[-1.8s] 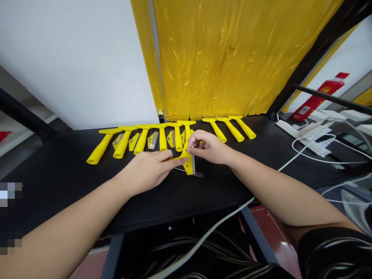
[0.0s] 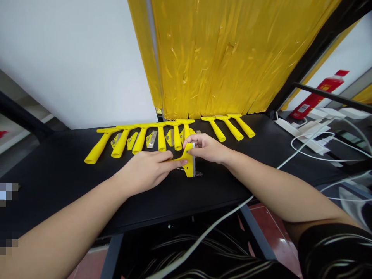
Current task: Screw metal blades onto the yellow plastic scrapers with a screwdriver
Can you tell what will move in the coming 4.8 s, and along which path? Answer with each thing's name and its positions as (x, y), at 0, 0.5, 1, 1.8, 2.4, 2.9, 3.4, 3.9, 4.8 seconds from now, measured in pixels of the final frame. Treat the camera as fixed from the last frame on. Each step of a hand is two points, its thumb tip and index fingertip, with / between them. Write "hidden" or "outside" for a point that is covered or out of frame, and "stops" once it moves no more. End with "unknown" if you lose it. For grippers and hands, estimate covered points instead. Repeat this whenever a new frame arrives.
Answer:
yellow scraper with metal blade: (180, 161) (180, 161) (170, 148) (172, 152) (173, 150) (175, 151) (173, 154) (160, 151) (150, 156)
left hand: (170, 166)/(186, 162) (171, 167)/(186, 162) (163, 155)/(175, 146) (165, 156)/(176, 149) (168, 158)/(178, 149) (168, 158)/(180, 150) (169, 163)/(185, 162) (165, 155)/(174, 144) (159, 147)/(160, 133)
right hand: (189, 153)/(184, 149) (188, 153)/(184, 149) (189, 166)/(187, 165) (184, 155)/(187, 154) (181, 159)/(188, 144) (180, 151)/(182, 148) (181, 153)/(186, 150) (194, 162)/(188, 164) (186, 146)/(188, 146)

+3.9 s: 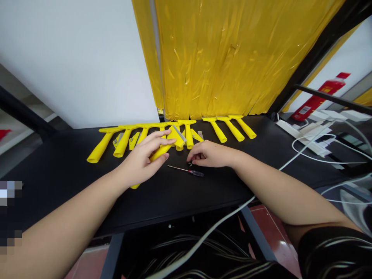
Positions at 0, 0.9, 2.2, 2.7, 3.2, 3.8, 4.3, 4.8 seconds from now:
yellow scraper with metal blade: (162, 151) (152, 156) (154, 161) (151, 153) stops
small red-handled screwdriver: (189, 171) (189, 171) (189, 171) (191, 139) (190, 138) (190, 139) (191, 138) (191, 136)
left hand: (167, 155)/(175, 144) (162, 147)/(162, 133) (168, 152)/(165, 141) (161, 144)/(156, 131) (160, 144)/(155, 130) (164, 149)/(160, 137) (163, 146)/(156, 134) (160, 145)/(155, 130)
right hand: (195, 162)/(189, 164) (188, 146)/(190, 146) (196, 178)/(198, 168) (198, 148)/(203, 146) (195, 146)/(201, 144) (192, 146)/(200, 144) (192, 144)/(200, 143) (193, 142)/(200, 141)

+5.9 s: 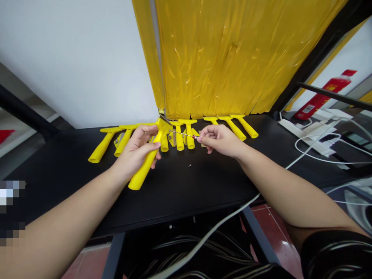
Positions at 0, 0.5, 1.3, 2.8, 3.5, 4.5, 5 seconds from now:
yellow scraper with metal blade: (152, 154) (153, 155) (153, 154) (154, 154) (152, 154) (164, 171) (165, 172)
small red-handled screwdriver: (192, 136) (192, 136) (192, 135) (193, 138) (188, 163) (191, 151) (190, 146)
left hand: (161, 145)/(156, 130) (163, 145)/(157, 132) (162, 145)/(157, 132) (164, 152)/(161, 139) (162, 144)/(160, 129) (179, 163)/(182, 151) (175, 167)/(183, 157)
right hand: (194, 141)/(201, 141) (192, 140)/(197, 138) (191, 139)/(198, 138) (191, 136)/(197, 145) (191, 166)/(191, 170) (186, 152)/(190, 153) (184, 159)/(194, 144)

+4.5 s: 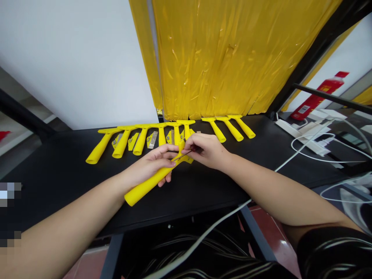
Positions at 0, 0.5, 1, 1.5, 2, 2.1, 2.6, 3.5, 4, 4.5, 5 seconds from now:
yellow scraper with metal blade: (162, 172) (163, 173) (158, 163) (154, 161) (154, 163) (153, 163) (153, 161) (152, 159) stops
small red-handled screwdriver: (189, 152) (188, 147) (198, 134) (192, 142) (191, 140) (191, 141) (190, 142) (190, 139) (188, 137) stops
left hand: (177, 164)/(180, 151) (173, 167)/(181, 158) (167, 156)/(172, 145) (166, 150)/(165, 136) (167, 151)/(166, 137) (167, 152)/(166, 138) (166, 151)/(164, 136) (164, 150)/(164, 135) (163, 149)/(161, 133) (164, 148)/(161, 133) (164, 148)/(158, 139)
right hand: (184, 152)/(188, 153) (182, 159)/(192, 144) (195, 141)/(200, 134) (196, 148)/(195, 146) (195, 148)/(195, 145) (194, 148)/(195, 144) (189, 147)/(196, 142) (188, 140)/(195, 143) stops

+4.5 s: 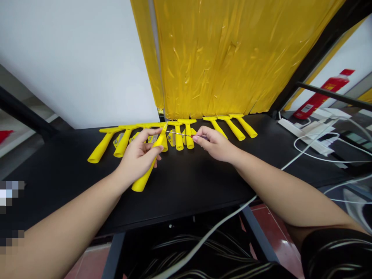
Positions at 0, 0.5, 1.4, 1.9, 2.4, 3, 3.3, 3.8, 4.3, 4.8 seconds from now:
small red-handled screwdriver: (189, 136) (189, 135) (190, 140) (189, 141) (191, 141) (192, 140) (192, 140) (191, 140) (192, 141) (192, 144)
left hand: (165, 147)/(162, 133) (165, 147)/(159, 138) (166, 150)/(161, 141) (165, 151)/(160, 141) (166, 152)/(164, 141) (166, 154)/(165, 142) (166, 153)/(166, 142) stops
right hand: (191, 139)/(198, 142) (191, 139)/(199, 141) (189, 139)/(198, 149) (189, 143)/(194, 152) (191, 142)/(199, 151) (192, 141)/(199, 150) (192, 141)/(198, 150) (192, 141)/(199, 150) (191, 144)/(196, 147) (191, 147)/(196, 150)

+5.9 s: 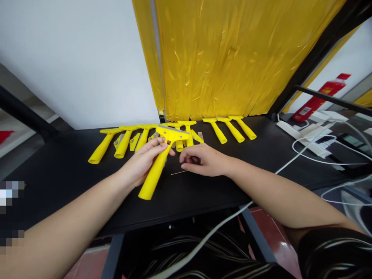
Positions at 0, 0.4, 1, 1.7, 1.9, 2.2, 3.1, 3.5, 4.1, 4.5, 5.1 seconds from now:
yellow scraper with metal blade: (161, 159) (172, 149) (201, 127) (204, 129) (204, 131) (205, 131) (204, 131) (204, 131) (201, 125) stops
yellow scraper without blade: (189, 137) (189, 137) (189, 137) (189, 137) (189, 137) (189, 137) (189, 137) (189, 137) (188, 134) (188, 130) (160, 144)
left hand: (170, 145)/(166, 144) (171, 146)/(173, 146) (174, 156)/(172, 146) (175, 160)/(174, 153) (174, 161)/(173, 154) (175, 162)/(174, 155) (175, 162)/(174, 157) (174, 162)/(174, 157) (175, 163)/(174, 159) (175, 163)/(175, 159) (164, 141)/(166, 147)
right hand: (183, 168)/(184, 166) (183, 171)/(184, 157) (206, 135)/(208, 130) (203, 135)/(204, 131) (201, 138)/(205, 134) (204, 146)/(204, 135) (204, 141)/(203, 135) (203, 143)/(203, 136) (187, 151)/(185, 145) (188, 139)/(186, 134) (188, 152)/(182, 147)

